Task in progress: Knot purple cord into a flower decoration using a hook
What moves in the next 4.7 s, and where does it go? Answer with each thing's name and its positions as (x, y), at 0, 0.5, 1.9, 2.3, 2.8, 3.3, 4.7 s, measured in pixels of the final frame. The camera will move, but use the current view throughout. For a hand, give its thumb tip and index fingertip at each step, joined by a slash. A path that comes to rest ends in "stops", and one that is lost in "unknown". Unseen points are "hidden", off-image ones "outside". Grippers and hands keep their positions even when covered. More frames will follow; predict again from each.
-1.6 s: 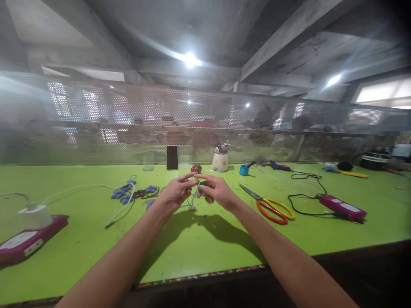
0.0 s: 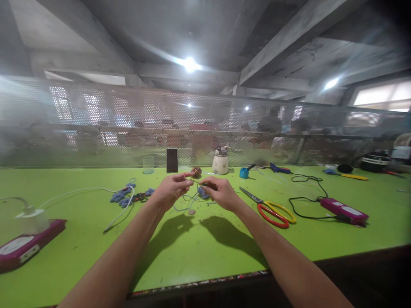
left hand: (195, 184)/(195, 174) (193, 186)/(196, 176) (198, 189)/(200, 177) (199, 190)/(201, 177) (196, 183)/(198, 183) (199, 190)/(199, 184) (195, 183)/(195, 174)

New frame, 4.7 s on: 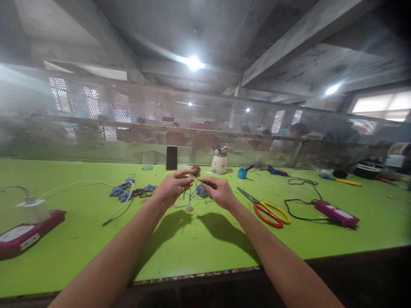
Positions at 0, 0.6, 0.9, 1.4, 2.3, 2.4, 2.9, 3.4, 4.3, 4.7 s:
green-handled crochet hook: (206, 182) (207, 184) (207, 185) (207, 184) (204, 185) (206, 191) (204, 190) (206, 193) (207, 187) (234, 172)
thin dark knotting cord: (194, 183) (193, 184) (192, 184) (193, 183) (193, 183) (193, 183) (192, 181) (192, 182) (195, 188) (229, 189)
left hand: (195, 181)/(195, 172) (190, 183)/(194, 173) (189, 183)/(193, 174) (191, 184)/(195, 175) (192, 181)/(194, 171) (194, 182)/(195, 173) (195, 181)/(195, 169) (195, 180)/(194, 166) (195, 178)/(191, 168) (172, 172)/(172, 174)
right hand: (202, 185)/(197, 181) (203, 186)/(198, 183) (203, 187)/(198, 184) (203, 187)/(198, 184) (201, 186)/(199, 184) (201, 187)/(197, 188) (202, 187)/(197, 190) (199, 190)/(201, 192) (195, 185)/(194, 192) (223, 167)/(223, 174)

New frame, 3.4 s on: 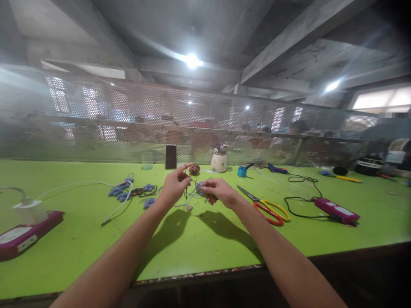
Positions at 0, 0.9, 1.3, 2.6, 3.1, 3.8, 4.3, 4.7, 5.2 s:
green-handled crochet hook: (205, 192) (206, 186) (234, 170) (212, 186) hidden hidden hidden hidden hidden
thin dark knotting cord: (191, 181) (194, 187) (228, 187) (208, 197) (200, 187) (201, 194) stops
left hand: (194, 179)/(193, 165) (194, 176)/(190, 167) (171, 172)/(171, 173) (207, 186)/(207, 190) (196, 182)/(199, 183) (202, 194)/(203, 197) (204, 193)/(205, 204) (205, 197)/(206, 203) (205, 197)/(208, 202)
right hand: (198, 189)/(200, 191) (194, 184)/(193, 191) (222, 165)/(222, 173) (201, 178)/(194, 183) (218, 187)/(222, 190) (204, 192)/(203, 194) (203, 198)/(203, 199) (205, 193)/(204, 195) (204, 194)/(205, 195)

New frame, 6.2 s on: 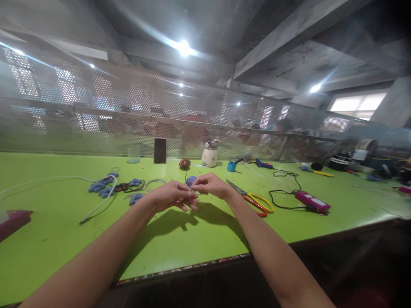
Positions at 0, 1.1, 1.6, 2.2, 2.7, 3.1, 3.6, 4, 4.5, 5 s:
thin dark knotting cord: (192, 189) (183, 181) (187, 184) (191, 181) (183, 182) (183, 181) (195, 184) (191, 188) stops
left hand: (196, 195)/(197, 199) (181, 176)/(184, 171) (193, 186)/(195, 187) (192, 186)/(197, 182) (187, 175)/(189, 169) (185, 177)/(189, 172) (189, 185)/(191, 186) (189, 187)/(191, 188) (184, 182)/(187, 184) (189, 185)/(191, 186)
right hand: (192, 189)/(192, 191) (186, 191)/(187, 195) (188, 184)/(188, 189) (191, 177)/(193, 181) (183, 185)/(186, 193) (187, 185)/(186, 191) (199, 178)/(196, 180) (193, 187)/(187, 176) (190, 186)/(194, 189) (192, 191)/(185, 178)

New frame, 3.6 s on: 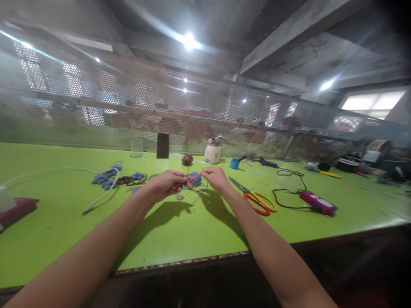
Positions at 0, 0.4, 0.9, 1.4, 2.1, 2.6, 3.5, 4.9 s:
thin dark knotting cord: (196, 180) (192, 183) (191, 181) (191, 181) (195, 192) (194, 188) (194, 187) (187, 185)
left hand: (190, 180)/(193, 181) (190, 182)/(192, 183) (186, 177)/(189, 180) (191, 180)/(193, 181) (194, 190)/(198, 189) (189, 188)/(193, 186) (192, 184)/(194, 191) (186, 176)/(188, 177)
right hand: (201, 174)/(198, 175) (195, 183)/(189, 171) (192, 182)/(196, 185) (193, 186)/(187, 173) (195, 193)/(183, 175) (198, 179)/(197, 180) (195, 182)/(195, 183) (185, 189)/(185, 195)

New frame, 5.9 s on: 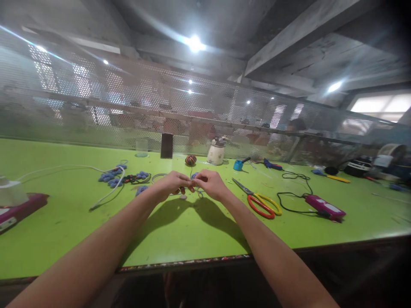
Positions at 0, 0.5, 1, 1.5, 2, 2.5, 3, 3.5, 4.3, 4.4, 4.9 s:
left hand: (195, 185)/(195, 188) (191, 178)/(191, 180) (182, 169)/(184, 166) (191, 175)/(195, 177) (191, 175)/(195, 177) (193, 173)/(199, 184) (193, 169)/(200, 181) (190, 175)/(193, 172) (198, 189)/(200, 190) (198, 187)/(199, 190) (196, 180)/(197, 183)
right hand: (193, 180)/(194, 184) (200, 173)/(203, 177) (196, 176)/(200, 180) (198, 174)/(201, 177) (197, 174)/(200, 177) (198, 173)/(201, 177) (196, 176)/(200, 179) (191, 181)/(193, 187) (193, 180)/(195, 182) stops

